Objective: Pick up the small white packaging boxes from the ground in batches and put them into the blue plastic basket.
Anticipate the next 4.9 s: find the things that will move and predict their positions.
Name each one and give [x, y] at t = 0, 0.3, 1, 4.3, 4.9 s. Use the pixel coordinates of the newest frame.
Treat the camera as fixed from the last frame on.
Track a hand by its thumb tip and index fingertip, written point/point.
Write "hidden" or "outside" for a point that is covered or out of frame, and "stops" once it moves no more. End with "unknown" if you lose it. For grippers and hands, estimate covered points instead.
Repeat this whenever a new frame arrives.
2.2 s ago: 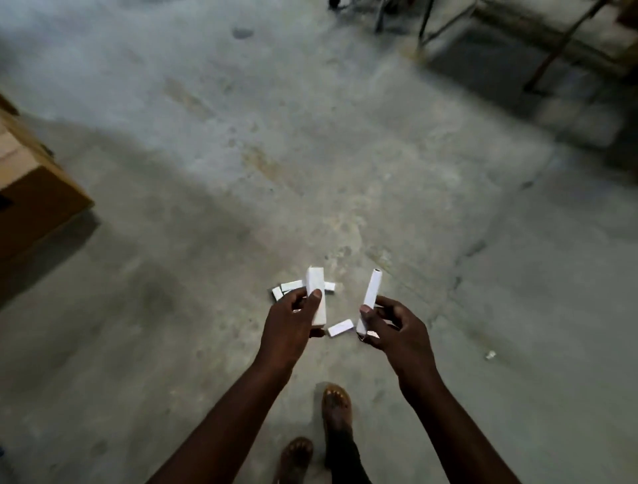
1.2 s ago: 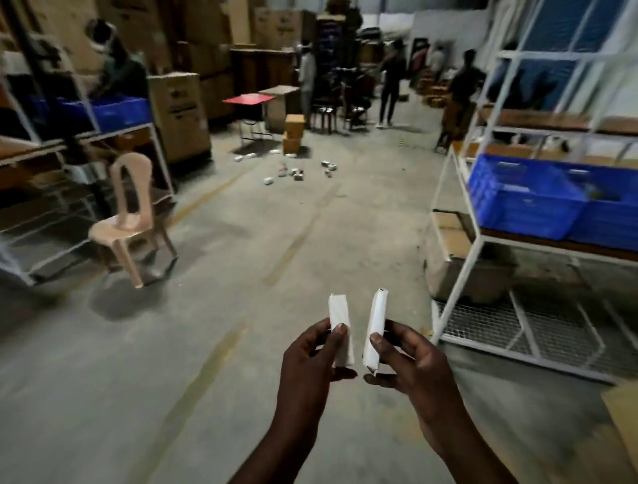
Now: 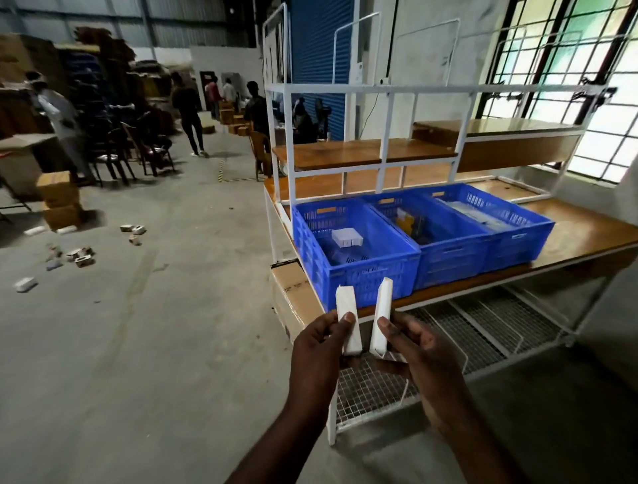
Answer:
small white box: [348, 319] [350, 254] [336, 230] hidden hidden
small white box: [382, 316] [369, 252] [342, 223] hidden hidden
left hand: [349, 315]/[355, 311] [352, 252]/[356, 254] [339, 232]/[338, 240] unknown
right hand: [380, 320]/[380, 310] [368, 253]/[368, 252] [340, 231]/[342, 232] unknown

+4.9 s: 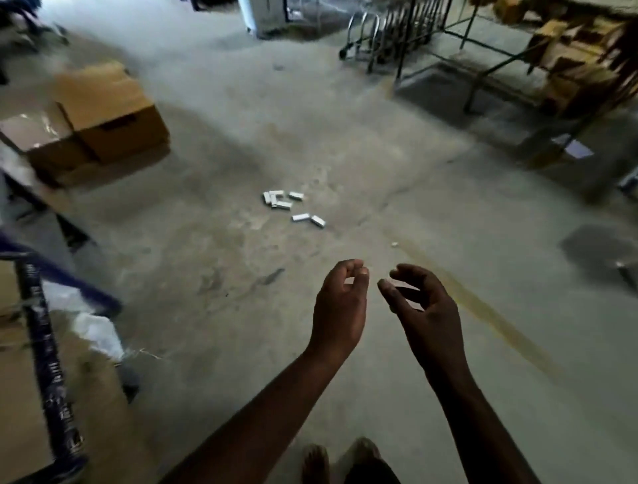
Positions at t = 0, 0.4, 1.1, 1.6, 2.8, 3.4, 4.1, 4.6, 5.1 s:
small white box: [300, 217] [300, 217] [300, 217] [300, 217] [303, 191] [309, 86] [416, 203] outside hidden
small white box: [318, 221] [318, 221] [318, 221] [318, 221] [309, 197] [316, 100] [412, 241] outside hidden
left hand: [361, 268]/[364, 263] [301, 195]/[302, 196] [281, 145]/[279, 146] [295, 174]/[292, 168] [305, 190]/[303, 194] [308, 84]/[312, 88] [417, 213]/[420, 223] outside unknown

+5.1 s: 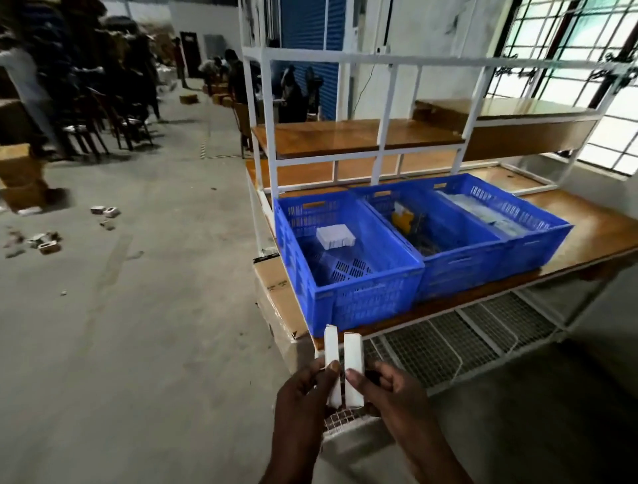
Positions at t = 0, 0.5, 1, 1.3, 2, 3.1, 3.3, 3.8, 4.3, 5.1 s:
small white box: [332, 365] [311, 220] [287, 204] [287, 199] [317, 210] [328, 206] [328, 206] [315, 236] [315, 244] [322, 245]
small white box: [354, 369] [330, 225] [300, 241] [294, 243] stops
left hand: [336, 360]/[341, 355] [311, 226]/[316, 231] [286, 212]/[288, 217] [286, 210]/[290, 213] [317, 214]/[316, 222] [309, 204]/[316, 209] [276, 219]/[280, 216] [258, 298]/[259, 290] [278, 295]/[279, 288] [282, 294]/[282, 287]
right hand: [347, 368]/[351, 360] [329, 218]/[330, 223] [299, 235]/[304, 240] [299, 239]/[302, 243] [338, 219]/[339, 225] [326, 203]/[322, 204] [295, 203]/[289, 204] [323, 230]/[320, 230] [311, 239]/[309, 238] [331, 235]/[320, 241]

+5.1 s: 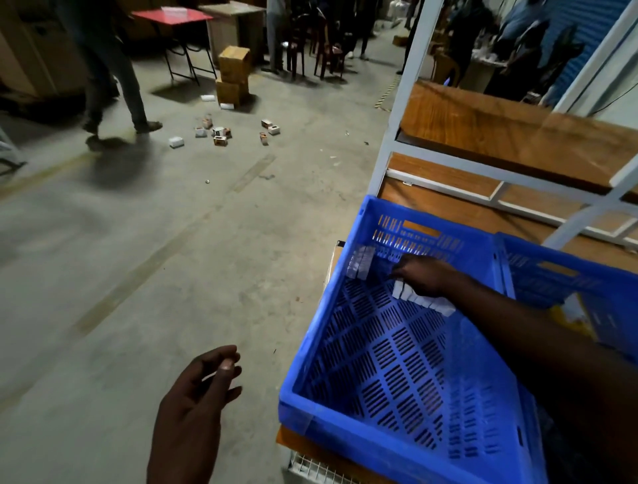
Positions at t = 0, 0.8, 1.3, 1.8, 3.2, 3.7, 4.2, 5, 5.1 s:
small white box: [399, 287] [391, 271] [403, 266] [406, 265] hidden hidden hidden hidden hidden
left hand: [228, 366]/[237, 353] [242, 352]/[252, 338] [263, 333]/[272, 320] [248, 327]/[259, 313] unknown
right hand: [420, 283]/[401, 280] [394, 291]/[384, 286] [401, 299]/[399, 292] [392, 304]/[395, 284] unknown

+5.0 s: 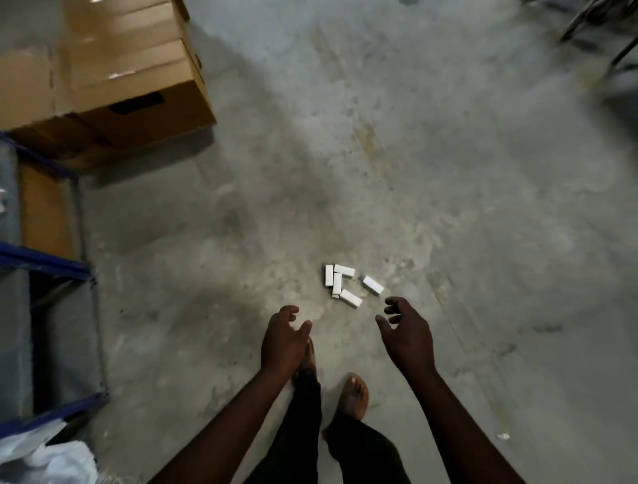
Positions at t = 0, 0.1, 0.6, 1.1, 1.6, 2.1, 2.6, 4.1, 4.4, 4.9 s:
small white box: [329, 274] [329, 274] [329, 274] [330, 269] [326, 268] [362, 273] outside hidden hidden hidden
small white box: [345, 270] [345, 270] [345, 270] [341, 267] [346, 267] [396, 261] outside hidden hidden hidden
left hand: [311, 322]/[302, 311] [315, 303]/[306, 293] [330, 277]/[324, 275] [333, 274]/[326, 271] [331, 273]/[324, 272] [365, 278]/[370, 271] outside unknown
right hand: [377, 316]/[385, 303] [369, 298]/[377, 286] [349, 276]/[347, 267] [347, 275]/[346, 269] [342, 272]/[348, 269] [393, 272]/[410, 259] outside unknown

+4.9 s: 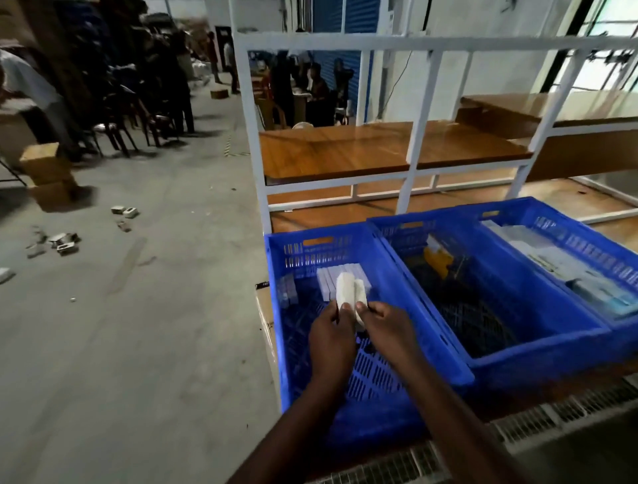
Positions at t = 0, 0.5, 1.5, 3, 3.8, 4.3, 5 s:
small white box: [345, 294] [306, 287] [298, 273] hidden hidden hidden hidden
small white box: [360, 298] [316, 289] [307, 279] hidden hidden hidden hidden
left hand: [343, 303]/[354, 311] [309, 290]/[310, 302] [300, 292]/[308, 293] unknown
right hand: [355, 300]/[353, 313] [316, 303]/[318, 305] [317, 291]/[316, 292] unknown

